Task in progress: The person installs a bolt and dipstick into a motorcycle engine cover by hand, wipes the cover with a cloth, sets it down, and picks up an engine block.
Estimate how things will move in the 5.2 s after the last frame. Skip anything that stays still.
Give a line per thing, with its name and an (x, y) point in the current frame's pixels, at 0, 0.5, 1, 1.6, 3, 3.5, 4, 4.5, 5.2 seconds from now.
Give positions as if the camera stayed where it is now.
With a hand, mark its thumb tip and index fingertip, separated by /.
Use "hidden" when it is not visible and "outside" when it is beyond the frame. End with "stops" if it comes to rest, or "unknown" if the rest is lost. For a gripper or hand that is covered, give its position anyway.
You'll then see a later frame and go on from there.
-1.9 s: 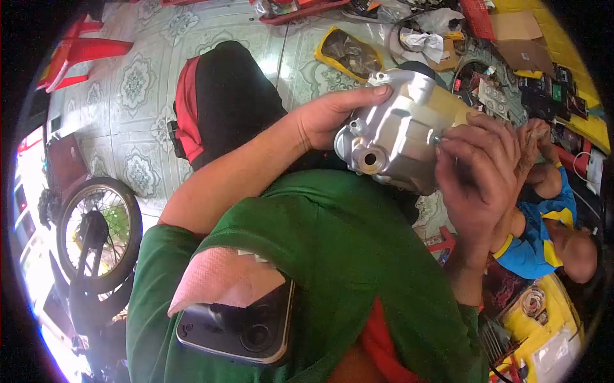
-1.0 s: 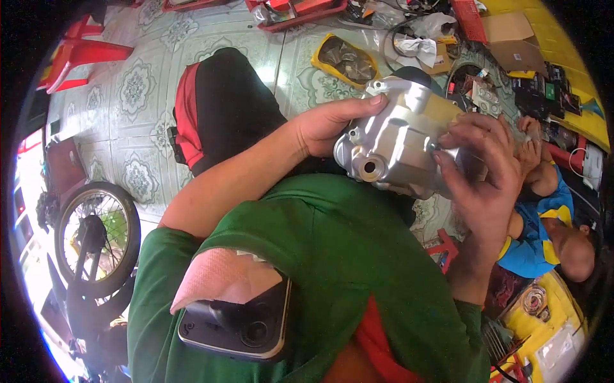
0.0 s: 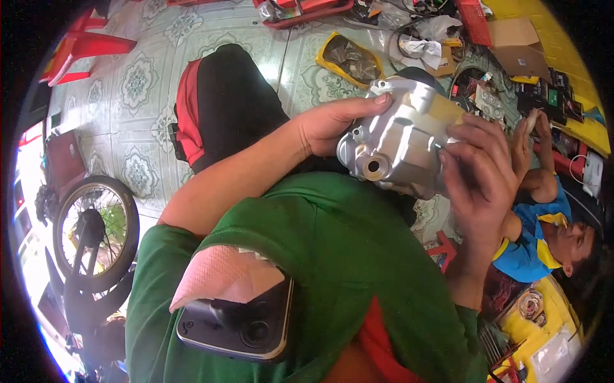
small steel bolt: (438, 146) (441, 151) (441, 154) (443, 155) (446, 152) (450, 154) (450, 152) (450, 149) (450, 145)
left hand: (387, 95)/(410, 112) (393, 99)/(412, 119) (392, 95)/(413, 121) (393, 99)/(415, 124) (396, 99)/(415, 119) (396, 102)/(415, 122) (393, 99)/(415, 122) (393, 96)/(416, 118) (394, 94)/(415, 114)
right hand: (447, 157)/(455, 150) (450, 159)/(457, 154) (445, 167)/(449, 158) (448, 165)/(451, 157) (448, 165)/(451, 156) (458, 165)/(457, 155) (458, 159)/(459, 151) (456, 159)/(457, 153) (458, 152)/(460, 148)

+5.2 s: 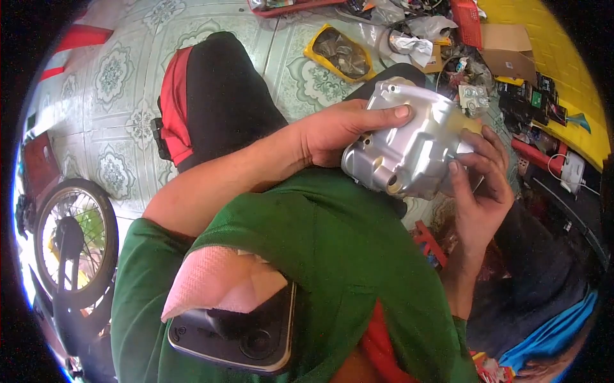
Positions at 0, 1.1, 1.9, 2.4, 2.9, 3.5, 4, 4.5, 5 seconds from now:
left hand: (410, 109)/(419, 123) (409, 111)/(415, 126) (408, 110)/(414, 123) (410, 114)/(415, 125) (410, 114)/(417, 129) (412, 116)/(416, 132) (413, 124)/(418, 133) (415, 125)/(420, 129) (408, 121)/(418, 124)

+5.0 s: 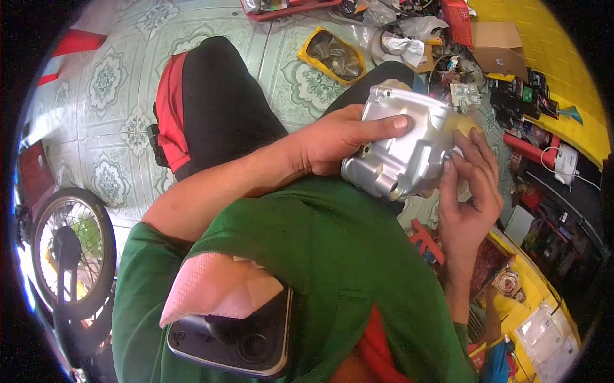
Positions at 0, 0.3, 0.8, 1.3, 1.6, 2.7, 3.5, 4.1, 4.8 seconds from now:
small steel bolt: (448, 155) (450, 160) (445, 155) (446, 159) (446, 154) (455, 140) (451, 152) (452, 142) (452, 143)
left hand: (408, 121)/(415, 123) (417, 129)/(421, 128) (405, 120)/(412, 128) (403, 118)/(408, 126) (401, 111)/(409, 124) (413, 109)/(423, 117) (412, 118)/(419, 121) (406, 106)/(415, 114) (411, 115)/(422, 119)
right hand: (457, 164)/(454, 159) (456, 170)/(459, 164) (452, 165)/(453, 158) (452, 165)/(457, 154) (451, 163)/(456, 160) (466, 152)/(463, 135) (458, 163)/(461, 148) (462, 153)/(462, 144) (464, 155)/(461, 147)

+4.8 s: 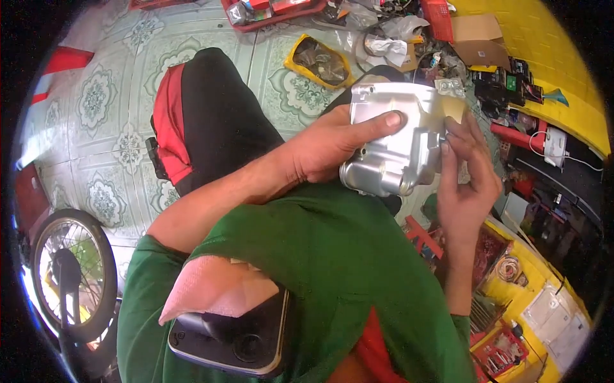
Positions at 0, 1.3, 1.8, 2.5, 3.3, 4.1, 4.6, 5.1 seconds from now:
silver motorcycle engine cover: (399, 137) (396, 140) (396, 132) (400, 124) (396, 132) (392, 132) (390, 140) (193, 71)
small steel bolt: (442, 138) (440, 141) (436, 135) (445, 126) (440, 136) (439, 136) (438, 146) hidden
left hand: (402, 115)/(412, 118) (399, 121)/(405, 120) (386, 108)/(392, 111) (401, 89)/(411, 100) (406, 112)/(416, 119) (393, 107)/(404, 114) (396, 119)/(407, 121) (68, 89)/(157, 3)
right hand: (454, 148)/(451, 140) (449, 152)/(448, 140) (446, 143)/(445, 135) (461, 134)/(467, 127) (454, 143)/(460, 136) (455, 146)/(461, 136) (454, 156)/(458, 145) (513, 21)/(506, 7)

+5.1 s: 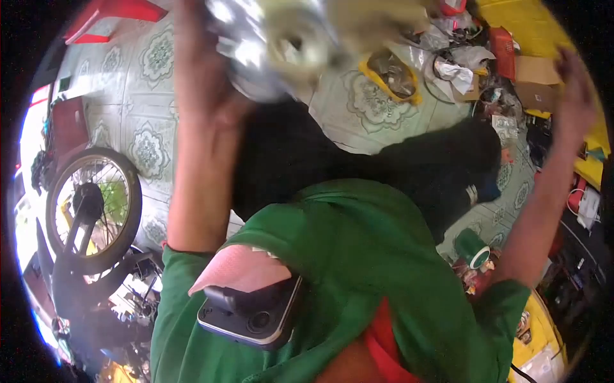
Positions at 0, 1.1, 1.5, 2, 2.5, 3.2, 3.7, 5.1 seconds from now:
silver motorcycle engine cover: (302, 38) (249, 14) (250, 10) (272, 34) (270, 40) (271, 53) (247, 92) (214, 136)
small steel bolt: hidden outside outside outside (323, 4) (319, 33) (299, 76) hidden
left hand: (171, 10)/outside (173, 14)/outside (176, 11)/outside (214, 13)/(266, 9) (221, 15)/(269, 11) (242, 23)/(276, 24) (225, 105)/(245, 92) (213, 170)/(238, 140)

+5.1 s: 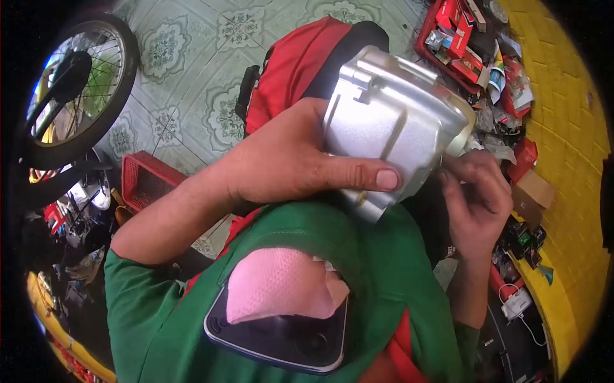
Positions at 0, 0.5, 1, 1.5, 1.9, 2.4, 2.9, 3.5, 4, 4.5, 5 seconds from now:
silver motorcycle engine cover: (393, 129) (389, 139) (396, 140) (405, 113) (408, 111) (397, 105) (385, 101) (371, 96) (377, 96) (389, 105) (385, 104)
small steel bolt: hidden (433, 177) (438, 168) (434, 125) (445, 124) (451, 120) (447, 118) (436, 111) (441, 121) (450, 135) hidden
small steel nut: hidden hidden hidden hidden (463, 138) (492, 151) (450, 118) (449, 112) (443, 123) (450, 135) (435, 139)
left hand: (401, 180)/(397, 146) (383, 194)/(385, 146) (374, 178)/(374, 126) (376, 137)/(355, 93) (379, 143)/(370, 100) (400, 136)/(395, 101) (403, 134)/(402, 97) (387, 134)/(398, 91) (372, 140)/(384, 95) (388, 145)/(398, 98) (368, 152)/(379, 106)
right hand: (444, 178)/(450, 162) (440, 189)/(450, 175) (518, 164)/(519, 151) (398, 145)/(408, 139) (464, 144)/(469, 130) (498, 155)/(505, 140) (457, 131)/(463, 111) (442, 120)/(454, 101) (432, 137)/(455, 109) (448, 133)/(460, 113) (441, 148)/(450, 125)

